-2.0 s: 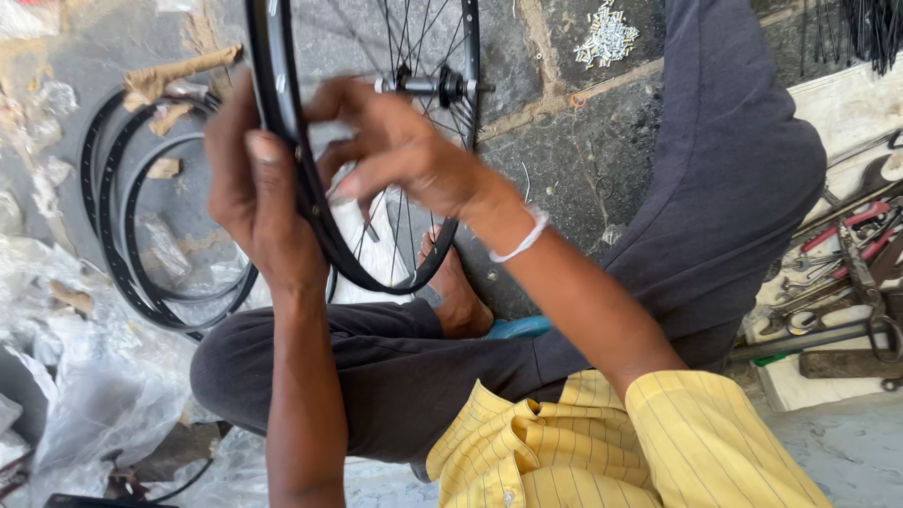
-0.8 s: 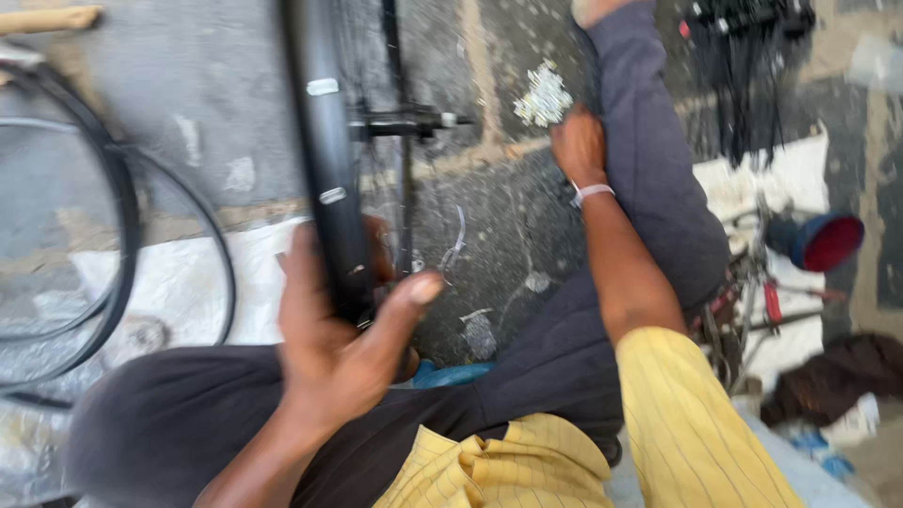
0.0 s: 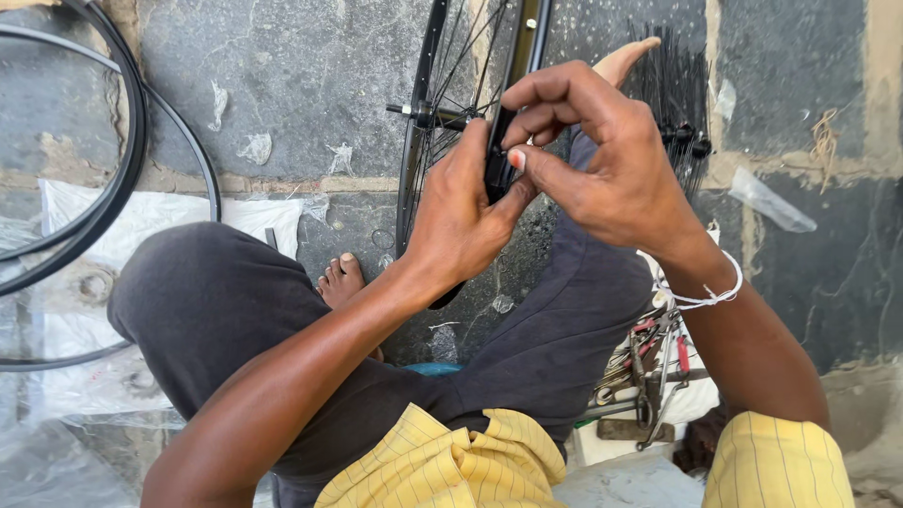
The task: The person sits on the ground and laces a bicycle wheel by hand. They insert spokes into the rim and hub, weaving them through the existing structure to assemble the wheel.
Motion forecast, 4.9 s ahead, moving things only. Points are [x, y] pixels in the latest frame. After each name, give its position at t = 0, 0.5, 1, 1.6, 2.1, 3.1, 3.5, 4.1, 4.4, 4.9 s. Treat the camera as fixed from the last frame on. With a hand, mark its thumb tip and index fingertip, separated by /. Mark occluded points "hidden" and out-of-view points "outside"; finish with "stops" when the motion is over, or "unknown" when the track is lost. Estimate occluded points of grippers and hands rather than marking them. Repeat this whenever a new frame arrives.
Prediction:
black spoked bicycle wheel: [466, 121] [453, 121] [455, 124] [488, 128] [489, 131] [514, 121] [519, 123] [481, 127] [488, 131] [511, 149]
left hand: [534, 177]/[501, 150] [526, 174]/[504, 147] [429, 143]/[423, 95] [406, 136]/[401, 110] [403, 133]/[396, 109] [514, 176]/[479, 138] [523, 189]/[483, 146] [513, 194]/[476, 155] [518, 194]/[486, 156] [532, 216]/[506, 171]
right hand: [521, 151]/[515, 103] [508, 142]/[523, 84] [446, 146]/[416, 120] [406, 152]/[386, 149] [438, 126]/[401, 141] [477, 204]/[475, 177] [479, 160]/[486, 148] [466, 174]/[465, 194] [472, 195]/[474, 198] [496, 172]/[497, 146]

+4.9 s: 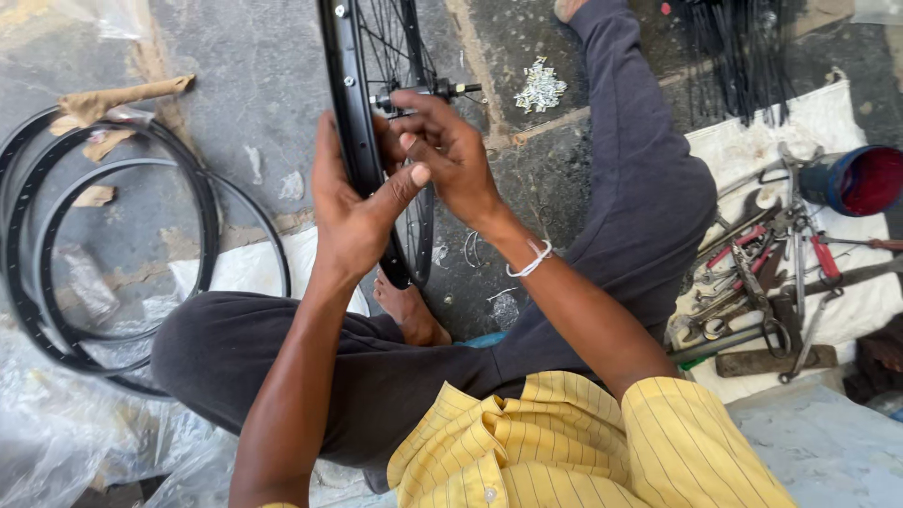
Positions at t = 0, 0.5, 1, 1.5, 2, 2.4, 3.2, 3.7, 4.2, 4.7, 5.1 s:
black spoked bicycle wheel: [398, 99] [326, 70] [291, 62] [295, 102] [299, 116] [315, 113] [380, 108] [377, 106] [365, 112] [345, 108] [342, 109]
left hand: [428, 168]/[387, 128] [354, 162]/[312, 162] [355, 161]/[307, 121] [367, 149]/[322, 130] [379, 159]/[339, 138] [286, 143]/[287, 118] [283, 140]/[283, 114] [282, 146]/[279, 114] [300, 129]/[294, 104] [326, 123]/[306, 74] [321, 106]/[310, 71]
right hand: [411, 126]/[403, 97] [534, 102]/[546, 93] [541, 102]/[548, 92] [318, 112]/[297, 80] [336, 158]/[288, 80] [333, 180]/[295, 131] [309, 168]/[299, 173] [327, 126]/[342, 163] [339, 143]/[344, 154] [379, 129]/[356, 134] [377, 132]/[354, 135]

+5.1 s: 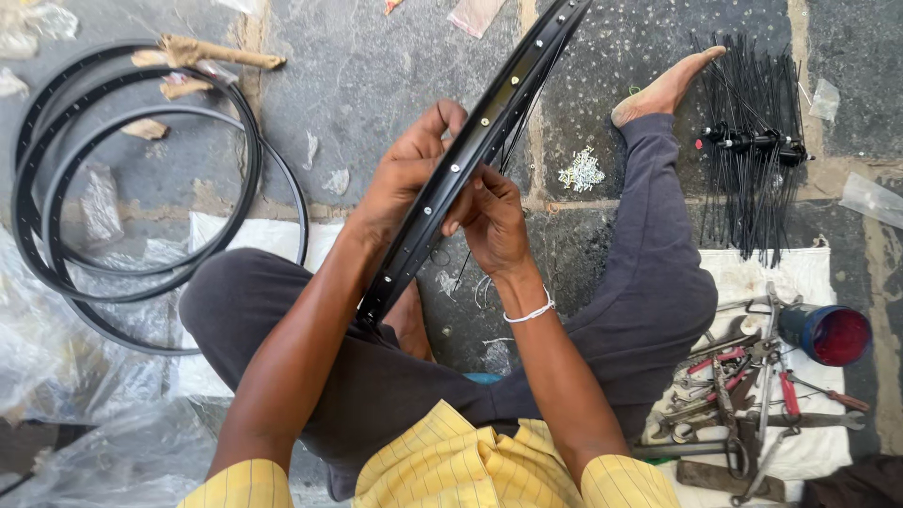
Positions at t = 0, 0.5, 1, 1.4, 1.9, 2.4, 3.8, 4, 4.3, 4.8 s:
black spoked bicycle wheel: [466, 155] [477, 139] [453, 96] [456, 100] [454, 137] [451, 143] [445, 151] [435, 167] [447, 160] [450, 163]
left hand: [464, 147]/[462, 118] [477, 197]/[457, 156] [462, 186]/[427, 156] [487, 182]/[457, 146] [518, 191]/[486, 156] [502, 196]/[479, 146] [409, 97]/[426, 117] unknown
right hand: [479, 183]/[455, 177] [549, 145]/[546, 139] [581, 194]/[588, 193] [574, 184]/[586, 172] [490, 140]/[483, 107] [467, 161]/[461, 117] [429, 278]/[424, 291] [428, 284]/[424, 293] [430, 283]/[421, 291] [435, 278]/[423, 288]

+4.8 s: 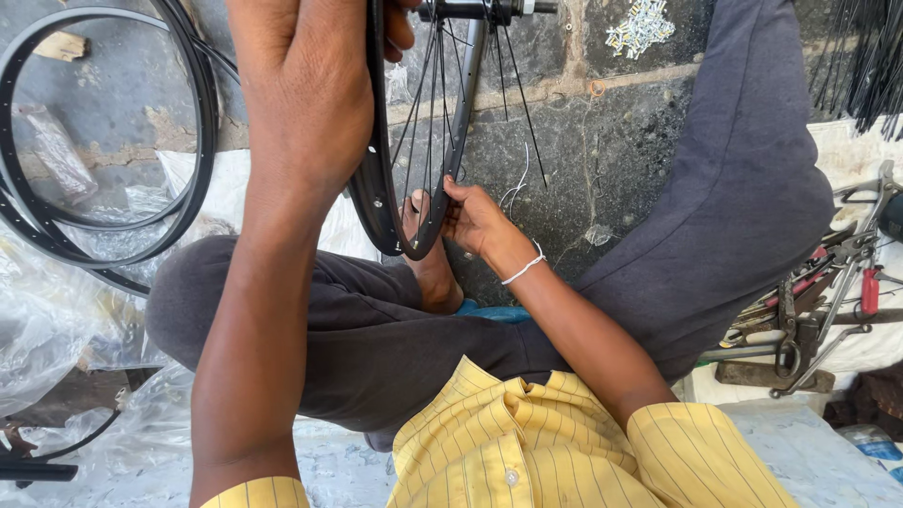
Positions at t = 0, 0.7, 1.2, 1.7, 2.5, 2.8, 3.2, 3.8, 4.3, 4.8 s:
black spoked bicycle wheel: [440, 28] [449, 26] [440, 25] [444, 24] [413, 31] [388, 13] [377, 10] [391, 43] [452, 51] [482, 100]
left hand: outside/[407, 15] outside/[413, 17] outside/[400, 21] outside/[396, 9] [238, 118]/[282, 123] [220, 66]/[273, 102] [217, 83]/[270, 91] [229, 165]/[273, 170] [321, 108]/[352, 83] [309, 148]/[310, 178]
right hand: [449, 177]/[436, 190] [447, 177]/[434, 188] [443, 195]/[424, 211] [454, 162]/[451, 160] [469, 144]/[467, 118] [459, 143]/[459, 99] [501, 122]/[503, 108] [521, 51]/[519, 40] [399, 105]/[409, 140] [382, 158]/[396, 170]

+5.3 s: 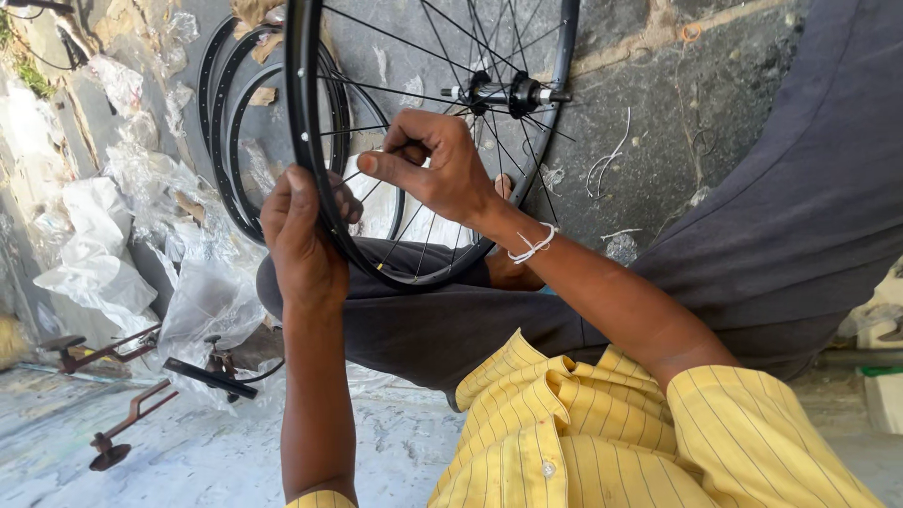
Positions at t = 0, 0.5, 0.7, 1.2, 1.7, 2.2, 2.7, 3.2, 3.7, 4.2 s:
black spoked bicycle wheel: [466, 96] [467, 101] [467, 102] [466, 99] [425, 65] [396, 94] [424, 62] [451, 61] [457, 58] [469, 60]
left hand: [290, 171]/[325, 187] [288, 178]/[325, 192] [293, 181]/[324, 193] [303, 185]/[313, 189] [316, 176]/[333, 161] [347, 180]/[376, 180] [323, 169]/[315, 127] [316, 169]/[317, 132] [319, 168]/[317, 132] [335, 178]/[332, 159]
right hand: [364, 165]/[397, 171] [365, 173]/[398, 177] [366, 172]/[400, 177] [364, 170]/[381, 176] [392, 42]/[375, 14] outside [358, 173]/[360, 160] [348, 173]/[348, 155] [350, 169]/[353, 156] [359, 154]/[360, 166]

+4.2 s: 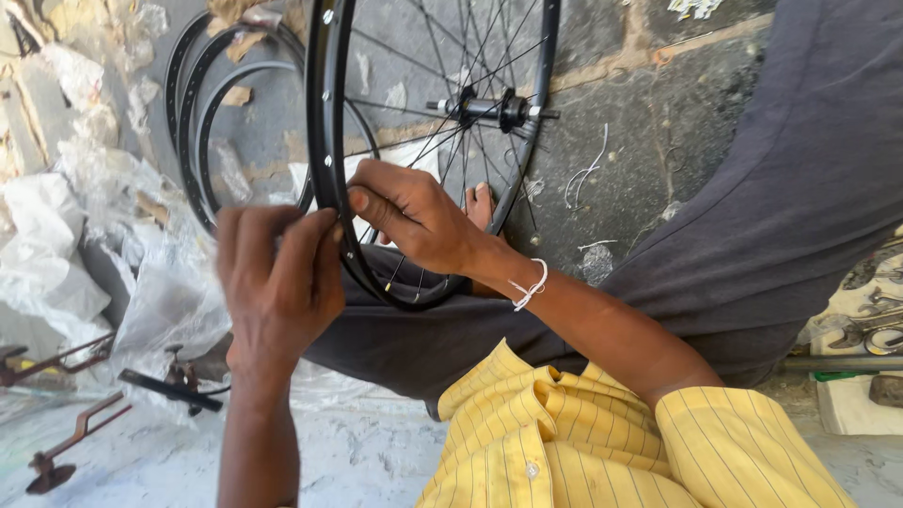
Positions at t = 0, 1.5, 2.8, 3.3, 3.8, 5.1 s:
black spoked bicycle wheel: [459, 110] [451, 110] [437, 23] [434, 23] [419, 34] [341, 18]
left hand: [325, 230]/[322, 215] [315, 217]/[321, 172] [408, 139]/[341, 83] [421, 149]/[351, 86] [443, 168]/[402, 90] [429, 137]/[386, 113]
right hand: [350, 205]/[350, 214] [345, 225]/[342, 208] [521, 72]/[536, 72] [516, 89]/[536, 116] [447, 92]/[434, 51] outside

